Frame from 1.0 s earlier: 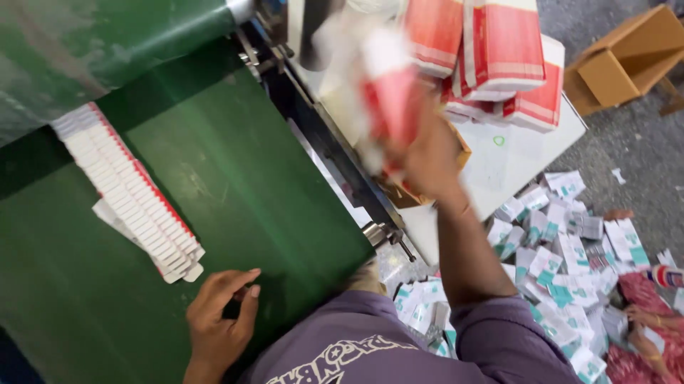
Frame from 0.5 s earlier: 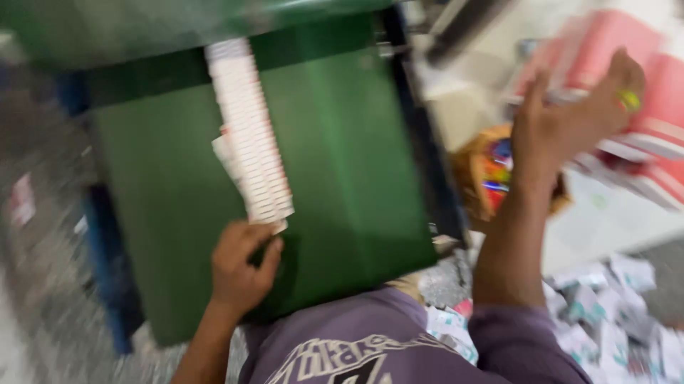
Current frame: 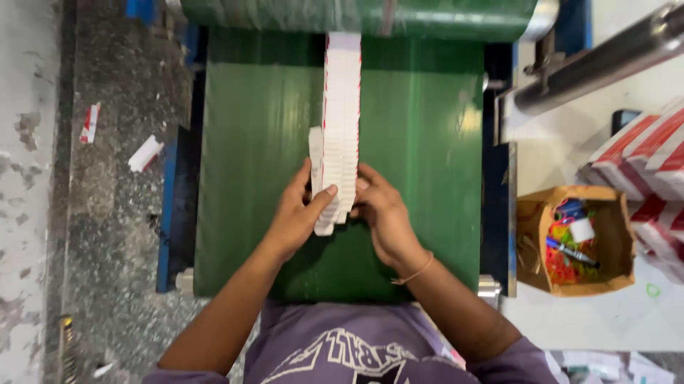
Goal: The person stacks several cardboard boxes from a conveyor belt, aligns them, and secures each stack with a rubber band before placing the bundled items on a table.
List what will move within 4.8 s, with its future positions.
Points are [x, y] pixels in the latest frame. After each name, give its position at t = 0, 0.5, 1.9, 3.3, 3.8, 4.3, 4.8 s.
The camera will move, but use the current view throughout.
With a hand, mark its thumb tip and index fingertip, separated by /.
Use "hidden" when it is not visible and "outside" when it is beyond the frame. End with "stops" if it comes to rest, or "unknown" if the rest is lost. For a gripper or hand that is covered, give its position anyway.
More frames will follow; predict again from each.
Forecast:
stack of red and white flat cartons: [339, 139] [349, 122] [347, 109] [340, 113] [331, 124] [339, 125] [333, 117]
left hand: [332, 188]/[317, 157] [345, 113]/[334, 85] [342, 110]/[329, 82] [328, 131]/[316, 104] [318, 140]/[307, 112] [330, 159]/[313, 127] [326, 128]/[314, 102]
right hand: [361, 184]/[355, 163] [356, 118]/[369, 93] [375, 121]/[393, 94] unknown

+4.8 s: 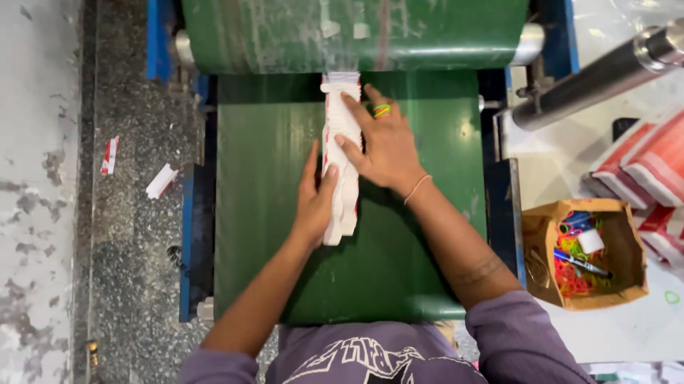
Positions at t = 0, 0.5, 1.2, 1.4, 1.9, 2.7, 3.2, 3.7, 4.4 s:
stack of red and white flat cartons: [342, 160] [358, 211] [395, 129] [399, 179] [375, 204] [396, 228] [403, 220] [386, 223] [418, 246]
left hand: [335, 167]/[320, 141] [347, 288]/[341, 241] [406, 143]/[380, 82] [397, 201]/[393, 126] [361, 189]/[365, 170] [379, 251]/[389, 190] [380, 249]/[387, 182] [382, 247]/[385, 186] [375, 242]/[384, 231]
right hand: [339, 141]/[346, 95] [363, 263]/[379, 210] [409, 187]/[428, 126] [406, 199]/[412, 156] [403, 236]/[395, 194] [393, 241]/[412, 199] [412, 228]/[437, 178] [399, 248]/[401, 205] [429, 264]/[397, 240]

